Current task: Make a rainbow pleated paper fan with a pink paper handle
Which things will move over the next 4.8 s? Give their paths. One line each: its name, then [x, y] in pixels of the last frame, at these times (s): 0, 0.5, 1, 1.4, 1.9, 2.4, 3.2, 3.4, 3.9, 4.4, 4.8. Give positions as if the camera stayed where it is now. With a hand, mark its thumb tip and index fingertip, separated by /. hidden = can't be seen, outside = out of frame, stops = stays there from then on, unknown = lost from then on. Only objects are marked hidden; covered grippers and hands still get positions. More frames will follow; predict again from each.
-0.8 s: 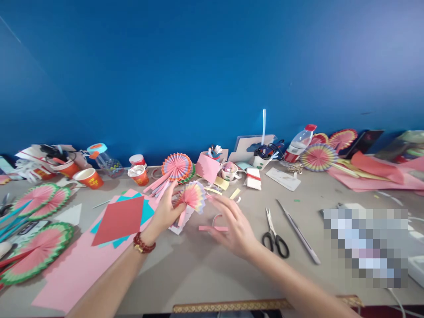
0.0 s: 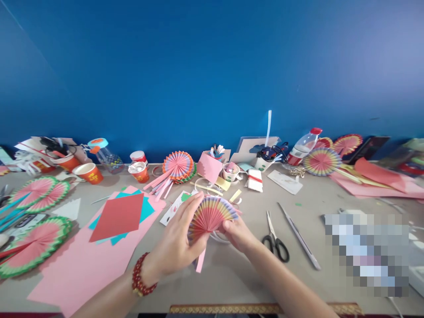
rainbow pleated paper fan: [212, 218] [211, 230] [217, 237] [216, 231] [203, 224] [201, 217] [205, 230] [205, 234] [209, 244] [205, 245] [203, 243]
left hand: [203, 230]/[205, 196] [209, 246]/[213, 210] [220, 252]/[226, 217] [213, 236]/[222, 231] [206, 216]/[206, 217] [199, 209]/[199, 212] [207, 240]/[211, 236] [207, 245]/[208, 251] [210, 258]/[212, 256] [209, 263]/[205, 265] [208, 258]/[211, 259]
right hand: [222, 224]/[208, 204] [220, 212]/[203, 210] [217, 215]/[207, 213] [212, 210]/[207, 216] [200, 235]/[203, 204] [201, 228]/[201, 222] [202, 246]/[201, 222] [203, 259]/[198, 227] [206, 259]/[201, 243] [207, 260]/[200, 240] [208, 254]/[203, 239]

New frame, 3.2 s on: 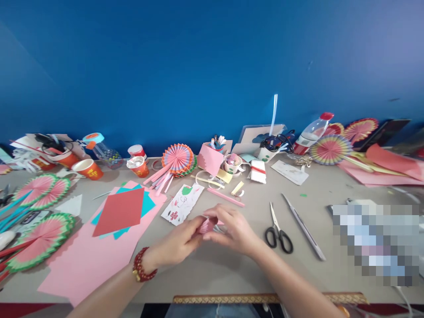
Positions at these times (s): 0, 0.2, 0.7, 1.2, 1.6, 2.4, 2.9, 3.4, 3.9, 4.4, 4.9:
rainbow pleated paper fan: [205, 225] [206, 230] [209, 240] [206, 242] [203, 239] [206, 235] [202, 233] [200, 231] [201, 224] [203, 223] [207, 224]
left hand: [208, 234]/[212, 230] [208, 239]/[209, 245] [211, 253]/[213, 251] [210, 258]/[207, 259] [210, 252]/[213, 254] [210, 239]/[215, 233] [210, 241]/[209, 246] [209, 238]/[206, 250] [205, 228]/[205, 217] [203, 232]/[205, 221] [207, 232]/[207, 231]
right hand: [203, 241]/[201, 217] [204, 254]/[198, 222] [206, 255]/[202, 238] [208, 256]/[200, 236] [209, 250]/[204, 235] [216, 235]/[207, 231] [209, 238]/[205, 229] [210, 235]/[203, 225] [197, 257]/[200, 203] [203, 230]/[204, 203] [211, 225]/[206, 208]

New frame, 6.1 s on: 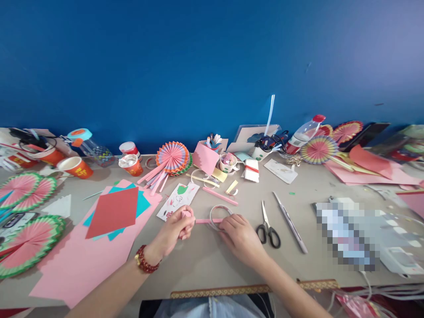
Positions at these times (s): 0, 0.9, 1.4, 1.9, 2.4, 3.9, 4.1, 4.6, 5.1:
rainbow pleated paper fan: [187, 215] [189, 210] [185, 221] [176, 209] [185, 210] [192, 215] stops
roll of white double-sided tape: [221, 217] [217, 215] [216, 206] [218, 200] stops
piece of white double-sided tape: hidden [212, 219] [211, 218] [200, 211] [200, 213] [195, 217] stops
left hand: [197, 215]/[190, 218] [202, 210]/[197, 218] [199, 215]/[198, 222] [189, 205]/[184, 213] [199, 206]/[193, 212] [186, 202]/[194, 211] stops
right hand: [222, 229]/[221, 231] [222, 222]/[223, 226] [219, 215]/[222, 223] [218, 209]/[216, 212] [206, 212]/[211, 218] [201, 217]/[201, 224] [200, 217]/[201, 225] [200, 214]/[201, 224] [198, 214]/[200, 222]

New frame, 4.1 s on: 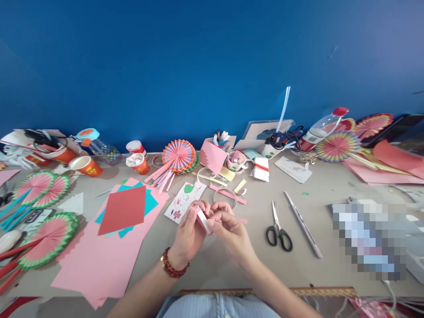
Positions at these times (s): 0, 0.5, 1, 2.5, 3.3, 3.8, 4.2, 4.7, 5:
rainbow pleated paper fan: [201, 219] [203, 218] [203, 218] [199, 216] [195, 213] [199, 217] [200, 219] [201, 220] [186, 207]
left hand: [195, 204]/[204, 213] [196, 204]/[205, 212] [196, 204]/[205, 212] [202, 206]/[203, 212] [192, 202]/[195, 209] [199, 206]/[200, 216] [198, 206]/[204, 206] [207, 212]/[207, 198] [195, 204]/[197, 201]
right hand: [209, 220]/[209, 228] [208, 217]/[210, 227] [207, 216]/[209, 225] [208, 212]/[204, 222] [221, 221]/[214, 216] [202, 220]/[206, 218] [203, 226]/[205, 218] [205, 230]/[209, 229] [234, 215]/[226, 213]

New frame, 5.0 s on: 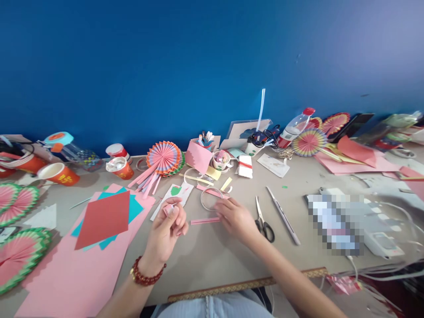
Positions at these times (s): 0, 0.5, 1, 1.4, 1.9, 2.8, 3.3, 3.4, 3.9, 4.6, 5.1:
rainbow pleated paper fan: [170, 210] [188, 223] [183, 227] [183, 228] [181, 235] [194, 231] [193, 230] [193, 230] [189, 226] [189, 226] [182, 221]
roll of white double-sided tape: [211, 200] [202, 203] [199, 204] [197, 203] [201, 207] [201, 206] [197, 205] [197, 205] [196, 203] [195, 204] [195, 207]
left hand: [179, 206]/[181, 203] [197, 223]/[200, 210] [193, 226]/[196, 221] [193, 224]/[196, 220] [190, 229]/[193, 209] [197, 226]/[207, 213] [195, 225]/[200, 224] [195, 225]/[200, 224] [192, 221]/[196, 221] [191, 221]/[196, 220] [192, 217]/[195, 217]
right hand: [220, 213]/[212, 212] [215, 212]/[206, 217] [209, 216]/[214, 201] [211, 216]/[212, 214] [206, 227]/[209, 223] [209, 212]/[198, 238] [212, 212]/[211, 208] [211, 211]/[212, 209] [211, 210]/[214, 213] [211, 214]/[212, 203] [215, 213]/[218, 218]

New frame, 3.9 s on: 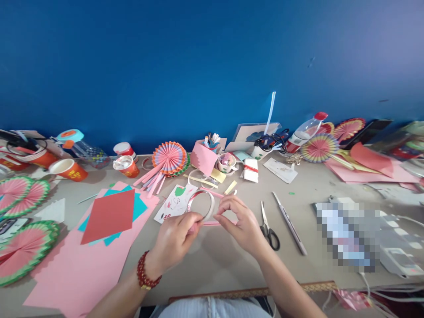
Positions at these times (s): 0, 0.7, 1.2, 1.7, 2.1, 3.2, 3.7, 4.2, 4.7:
rainbow pleated paper fan: [193, 229] [193, 228] [186, 223] [182, 219] [156, 204] [194, 218] [192, 215] [192, 219] [194, 222]
roll of white double-sided tape: [201, 206] [200, 206] [200, 210] [197, 205] [171, 193] [201, 186] [193, 202] [193, 203] [196, 200]
piece of white double-sided tape: hidden hidden [209, 220] [207, 219] [225, 213] hidden hidden [205, 213] [204, 228]
left hand: [196, 224]/[200, 223] [195, 224]/[200, 222] [197, 220]/[199, 219] [191, 215]/[193, 218] [172, 201]/[172, 204] [181, 208]/[194, 197] [187, 214]/[187, 193] [188, 210]/[188, 195] [192, 223]/[194, 204]
right hand: [216, 214]/[219, 217] [216, 218]/[217, 207] [220, 217]/[222, 222] [220, 219]/[222, 223] [245, 227]/[244, 229] [201, 226]/[213, 198] [207, 227]/[203, 220] [213, 237]/[213, 223] [215, 228]/[223, 235]

